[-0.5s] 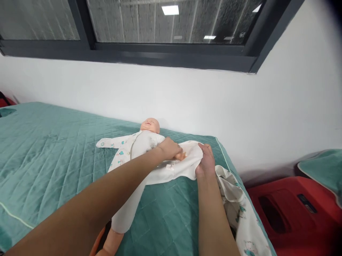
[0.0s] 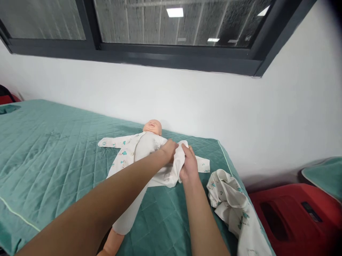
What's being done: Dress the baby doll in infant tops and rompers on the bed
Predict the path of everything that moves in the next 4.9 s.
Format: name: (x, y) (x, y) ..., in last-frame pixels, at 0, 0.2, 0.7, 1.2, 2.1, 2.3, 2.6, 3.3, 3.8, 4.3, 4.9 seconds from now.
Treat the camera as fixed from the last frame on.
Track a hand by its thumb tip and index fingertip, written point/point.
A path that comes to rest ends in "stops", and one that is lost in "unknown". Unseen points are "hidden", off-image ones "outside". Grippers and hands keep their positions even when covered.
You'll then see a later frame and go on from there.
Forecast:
baby doll: (144, 153) (145, 151) (144, 165) (144, 165) (144, 165) (144, 165) (144, 165) (144, 165) (144, 165) (144, 165) (145, 168)
white printed infant top: (163, 169) (163, 169) (152, 156) (151, 151) (137, 153) (137, 154) (137, 153) (140, 155) (139, 155) (139, 157) (144, 154)
left hand: (177, 157)/(179, 154) (175, 154)/(182, 148) (156, 128)/(155, 135) (156, 139)/(152, 140) (121, 149)/(125, 148) (119, 157)/(122, 154) (110, 172)/(116, 167) (110, 176)/(111, 175) (107, 178)/(110, 174) (103, 170)/(108, 165) (131, 143)/(136, 145)
right hand: (182, 144)/(186, 149) (176, 144)/(179, 142) (150, 156)/(154, 139) (144, 166)/(151, 161) (138, 161)/(137, 149) (141, 163)/(141, 150) (150, 179)/(156, 166) (157, 186)/(159, 180) (163, 192)/(166, 181) (162, 199)/(165, 177) (165, 149)/(158, 149)

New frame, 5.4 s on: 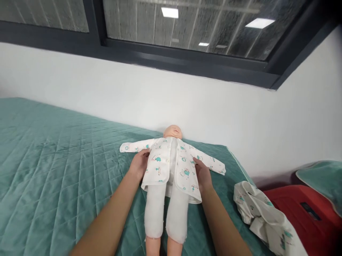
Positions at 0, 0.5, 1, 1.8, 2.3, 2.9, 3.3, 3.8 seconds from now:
white printed infant top: (172, 164) (172, 164) (172, 164) (171, 162) (170, 162) (177, 158) (189, 168) (189, 168)
left hand: (151, 149)/(153, 148) (116, 144)/(120, 141) (120, 142)/(120, 140) (114, 143)/(109, 141) (161, 156)/(163, 152) (154, 172)/(153, 171) (126, 183)/(130, 175) (145, 190)/(148, 189)

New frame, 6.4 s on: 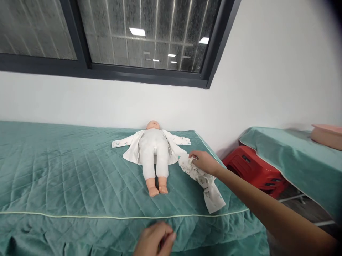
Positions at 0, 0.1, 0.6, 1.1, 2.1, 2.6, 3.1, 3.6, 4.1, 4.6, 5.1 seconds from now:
white printed infant pants: (202, 178) (201, 178) (182, 184) (148, 162) (141, 174) (142, 181) (149, 181) (152, 179) (158, 189) (160, 193) (156, 178)
right hand: (194, 159)/(189, 157) (188, 157)/(184, 155) (180, 125)/(179, 113) (177, 114)/(172, 116) (148, 147)/(147, 149) (149, 166)/(147, 168) (158, 164)/(151, 163) (161, 158)/(155, 157) (167, 173)/(164, 171) (167, 180)/(164, 176) (174, 169)/(171, 163)

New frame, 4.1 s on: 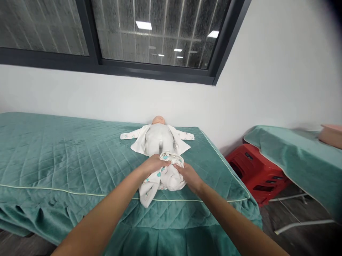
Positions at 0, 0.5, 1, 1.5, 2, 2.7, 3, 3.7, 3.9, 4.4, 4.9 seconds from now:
white printed infant pants: (165, 176) (166, 180) (163, 167) (164, 157) (158, 157) (157, 154) (154, 156) (156, 157) (158, 159) (166, 175) (162, 179)
left hand: (172, 162)/(170, 164) (170, 170)/(169, 171) (174, 150)/(174, 153) (169, 140)/(167, 142) (156, 145)/(156, 143) (155, 141)/(154, 143) (152, 138)/(152, 143) (152, 140)/(153, 141) (153, 144)/(156, 144) (157, 169)/(158, 163) (150, 178)/(149, 181)
right hand: (173, 163)/(169, 162) (172, 170)/(170, 167) (179, 160)/(177, 155) (176, 146)/(176, 146) (169, 150)/(171, 144) (160, 140)/(159, 141) (154, 150)/(153, 151) (154, 151)/(151, 152) (155, 150)/(152, 150) (158, 165)/(160, 164) (157, 169)/(161, 166)

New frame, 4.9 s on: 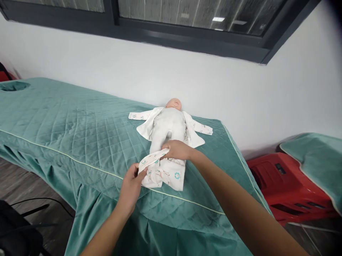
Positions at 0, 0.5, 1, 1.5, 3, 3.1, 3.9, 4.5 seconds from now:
white printed infant pants: (163, 171) (163, 165) (164, 154) (165, 150) (166, 149) (167, 149) (168, 143) (168, 148)
left hand: (148, 167)/(147, 169) (150, 158)/(150, 157) (149, 138)/(152, 135) (153, 130)/(155, 128) (159, 128)/(162, 127) (159, 126)/(163, 127) (161, 115)/(160, 119) (159, 119)/(156, 124)
right hand: (159, 159)/(165, 157) (160, 151)/(164, 151) (164, 147)/(163, 145) (165, 137)/(165, 138) (168, 134)/(169, 136) (170, 131)/(170, 136) (186, 122)/(184, 122) (185, 125)/(188, 125)

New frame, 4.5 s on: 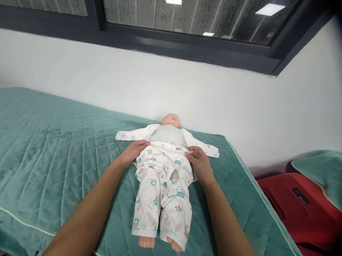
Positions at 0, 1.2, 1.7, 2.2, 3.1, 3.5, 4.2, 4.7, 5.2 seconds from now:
white printed infant pants: (164, 186) (165, 187) (165, 182) (164, 182) (162, 185) (165, 179) stops
right hand: (185, 152)/(188, 150) (181, 162)/(182, 158) (182, 157)/(180, 150) (182, 156)/(181, 155) (176, 152)/(182, 154) (184, 137)/(185, 143) (188, 158)/(185, 154) (183, 153)/(182, 153) (180, 153)/(180, 149)

